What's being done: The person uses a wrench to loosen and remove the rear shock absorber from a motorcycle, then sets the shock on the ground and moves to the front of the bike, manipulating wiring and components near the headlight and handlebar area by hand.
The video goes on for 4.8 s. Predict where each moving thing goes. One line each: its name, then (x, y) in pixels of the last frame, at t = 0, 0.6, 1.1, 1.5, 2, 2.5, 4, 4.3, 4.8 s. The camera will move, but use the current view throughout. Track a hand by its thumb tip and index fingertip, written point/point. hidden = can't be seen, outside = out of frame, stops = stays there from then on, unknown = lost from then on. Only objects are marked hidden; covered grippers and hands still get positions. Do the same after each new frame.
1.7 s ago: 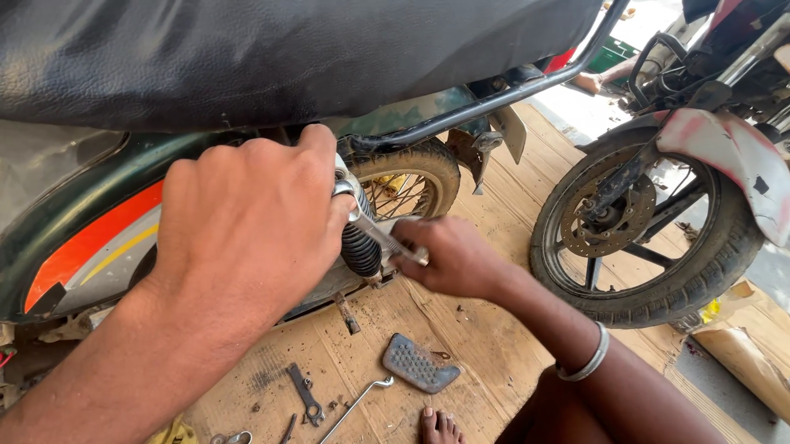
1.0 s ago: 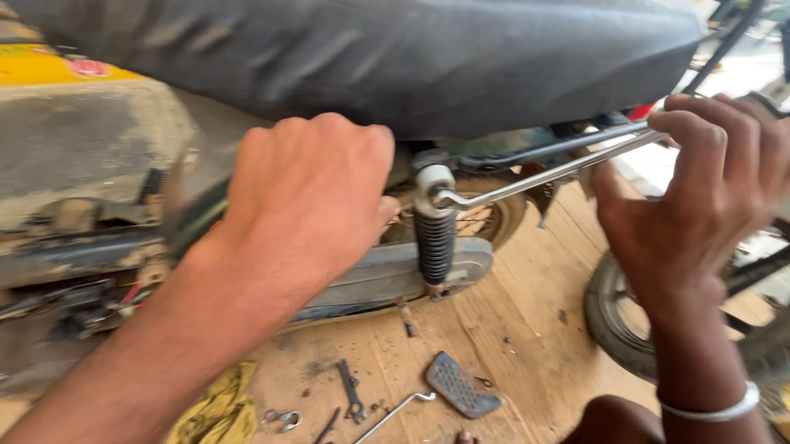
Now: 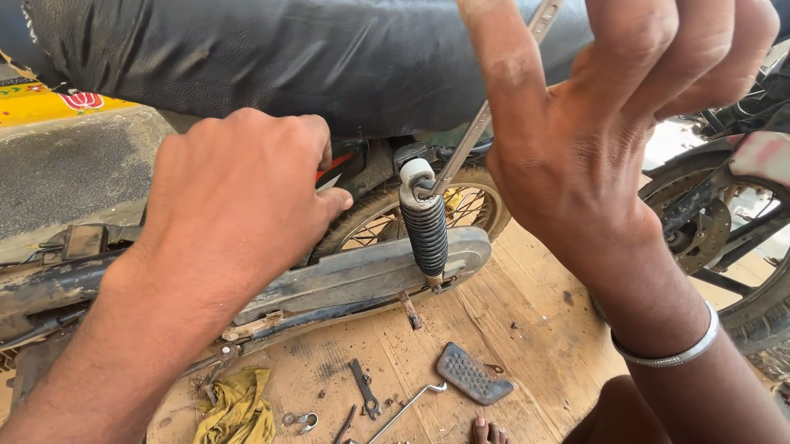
long silver ring wrench: (488, 113) (485, 170) (483, 210) (429, 415) stops
coil spring shock absorber: (425, 228) (425, 228) (425, 228) (425, 228) (396, 242) (386, 246) (334, 316) (337, 326) (331, 322)
left hand: (339, 204)/(299, 168) (166, 93)/(163, 89) (208, 129)/(184, 126) (255, 147)/(214, 139) (282, 163)/(222, 154) (302, 196)/(257, 182) (239, 370)/(237, 328) (242, 386)/(241, 350) (250, 371)/(244, 345)
right hand: (564, 90)/(503, 37) (357, 186)/(314, 162) (462, 192)/(488, 161) (430, 236)/(451, 230) (391, 212)/(426, 215) (404, 217)/(403, 216) (445, 304)/(453, 294) (408, 309)/(429, 326) (386, 311)/(382, 284)

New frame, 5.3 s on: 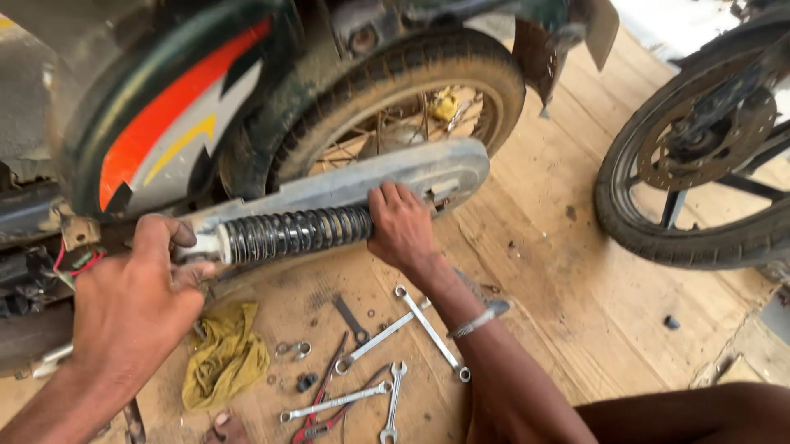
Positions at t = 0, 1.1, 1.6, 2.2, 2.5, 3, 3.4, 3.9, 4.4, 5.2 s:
coil spring shock absorber: (302, 232) (310, 406) (311, 408) (304, 428) (322, 439) stops
grey upper chain guard: (352, 183) (352, 183) (352, 183) (352, 183) (352, 183) (328, 195) (333, 195) (326, 194) (313, 177) (317, 230)
dirty lower chain guard: hidden (314, 239) (314, 239) (314, 239) (307, 252) (301, 251) (295, 264) (242, 308) stops
left hand: (189, 262)/(168, 241) (228, 429)/(234, 420) (225, 421)/(217, 409) (231, 367)/(210, 321) (253, 324)/(189, 293) (243, 321)/(187, 290) (238, 350)/(184, 312) (225, 388)/(205, 315) (232, 375)/(243, 314) (202, 436)/(230, 388)
right hand: (380, 234)/(378, 209) (371, 399)/(362, 381) (365, 414)/(355, 388) (355, 423)/(355, 393) (394, 264)/(398, 259) (436, 169)/(442, 136) (439, 166)/(438, 135) (422, 196)/(417, 155) (393, 178)/(392, 155) (376, 218)/(362, 187)

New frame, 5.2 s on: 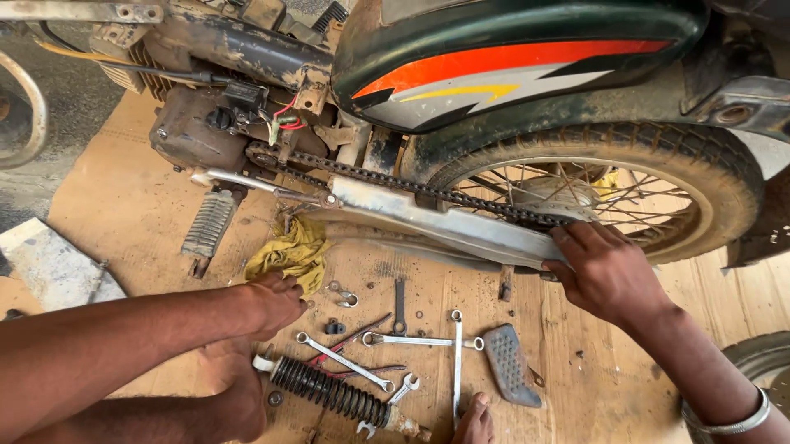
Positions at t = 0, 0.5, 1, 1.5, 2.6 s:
grey upper chain guard: (463, 231) (472, 233) (472, 229) (485, 230) (516, 223)
left hand: (265, 319)/(302, 298) (269, 329)/(287, 316) (266, 333)/(275, 327) (314, 180)/(304, 166) (252, 158)/(257, 158)
right hand: (549, 266)/(557, 233) (552, 259)/(565, 234) (586, 257)/(591, 222) (586, 283)/(594, 245) (589, 279)/(589, 253)

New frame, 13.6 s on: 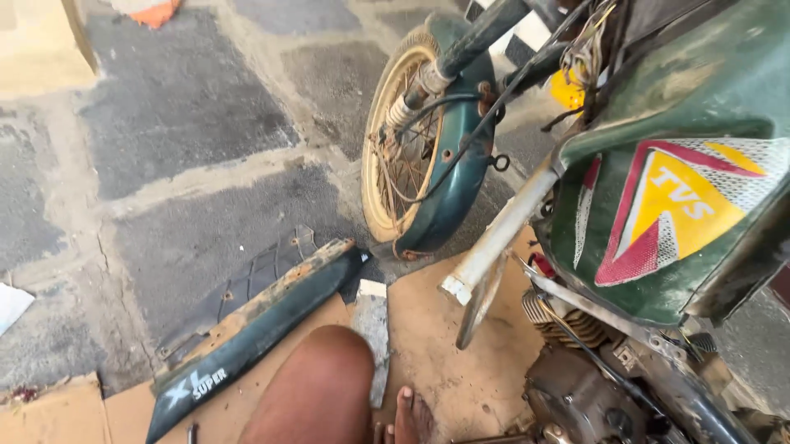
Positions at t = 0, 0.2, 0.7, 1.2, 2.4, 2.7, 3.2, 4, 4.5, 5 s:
bundle of thin electrical wires: (585, 55) (585, 55) (585, 55) (585, 55) outside (573, 1) outside outside outside (529, 0)

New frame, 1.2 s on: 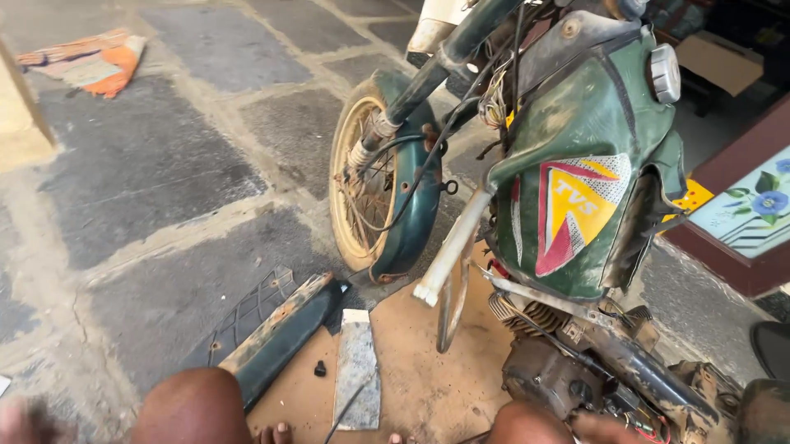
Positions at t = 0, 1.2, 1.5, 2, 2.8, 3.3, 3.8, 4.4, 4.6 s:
bundle of thin electrical wires: (495, 101) (484, 84) (478, 87) (458, 85) (449, 83) (446, 86) (446, 87) (434, 92) (433, 93)

